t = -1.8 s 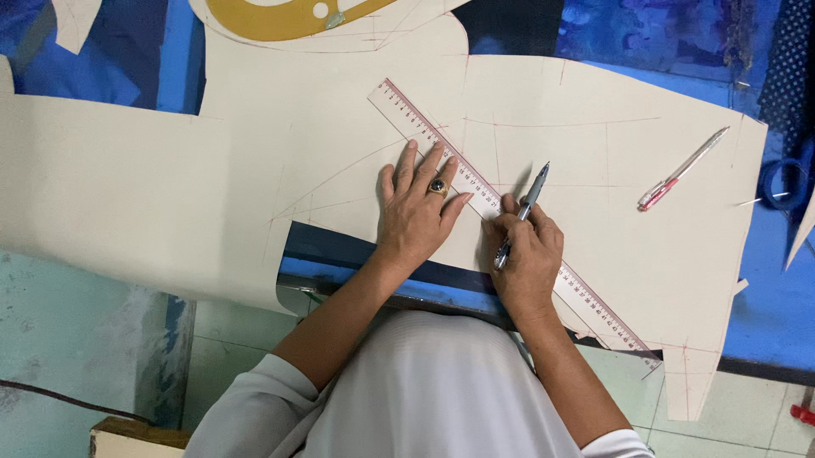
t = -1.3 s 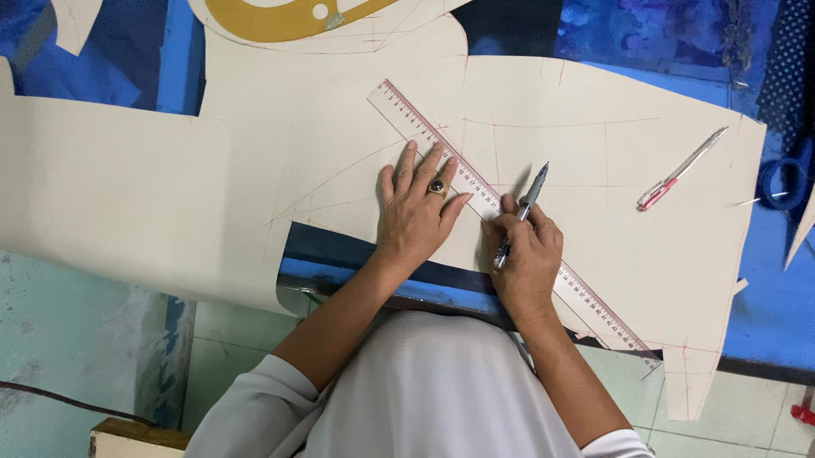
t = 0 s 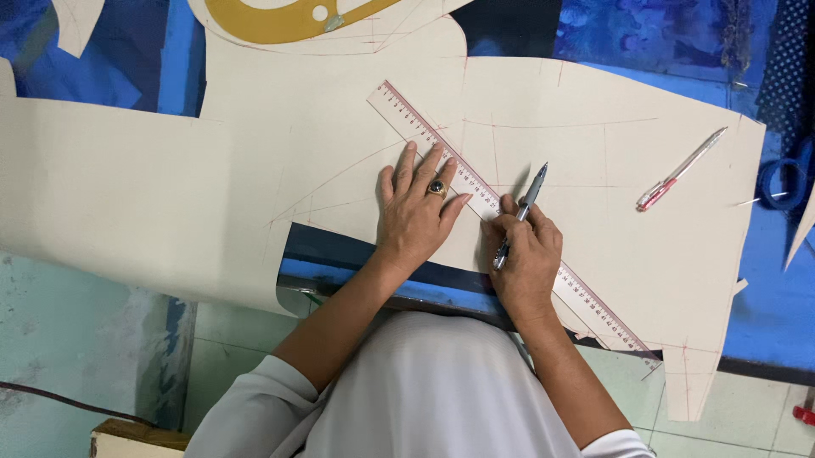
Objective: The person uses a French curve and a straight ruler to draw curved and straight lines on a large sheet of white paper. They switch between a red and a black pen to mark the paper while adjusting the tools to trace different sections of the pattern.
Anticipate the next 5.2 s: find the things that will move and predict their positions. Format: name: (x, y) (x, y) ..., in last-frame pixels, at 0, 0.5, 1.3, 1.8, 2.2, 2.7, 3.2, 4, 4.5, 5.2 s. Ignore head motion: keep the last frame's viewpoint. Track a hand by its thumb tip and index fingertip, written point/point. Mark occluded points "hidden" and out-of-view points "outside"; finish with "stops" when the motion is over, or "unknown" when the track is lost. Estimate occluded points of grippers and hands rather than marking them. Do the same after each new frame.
black pen: (522, 214) (521, 214) (522, 214) (520, 214) (525, 188) (525, 215) stops
right hand: (488, 222)/(498, 222) (490, 223)/(497, 223) (491, 223)/(497, 222) (489, 220)/(498, 220) (529, 189)/(510, 164) (492, 218)/(500, 205) (490, 219)/(500, 213) stops

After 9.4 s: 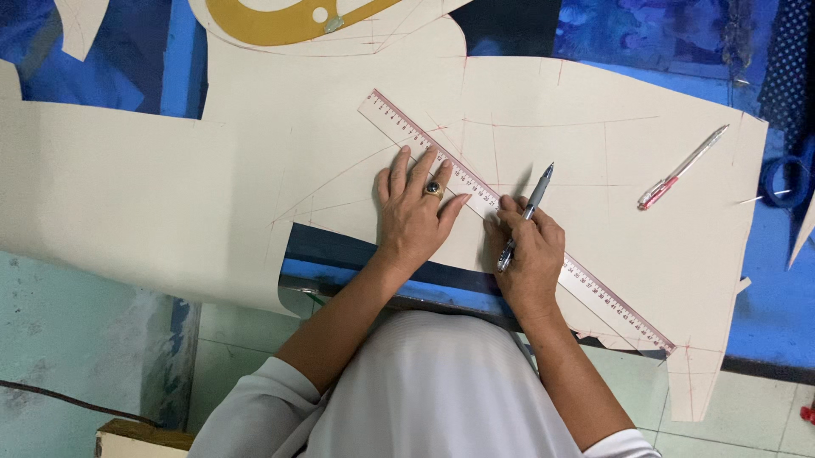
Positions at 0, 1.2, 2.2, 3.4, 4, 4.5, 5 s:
clear straight ruler: (516, 228) (546, 221) (618, 142) (645, 149) stops
black pen: (526, 215) (555, 202) (667, 124) (651, 77) (692, 67) (657, 102) (657, 102)
red pen: (683, 167) (683, 167) hidden hidden (699, 37) stops
tapered white paper scrap: (807, 223) (807, 223) (807, 223) (807, 223) (807, 223) outside hidden
left hand: (469, 197)/(449, 164) (469, 198)/(450, 171) (402, 264)/(403, 251) (435, 239)/(435, 227) (435, 235)/(438, 219) (437, 231)/(434, 219) (433, 233)/(429, 220)
right hand: (491, 221)/(498, 214) (528, 213)/(531, 202) (645, 106)/(641, 110) (673, 104)/(670, 88) (687, 86)/(716, 76) (810, 205)/outside (794, 184)/outside

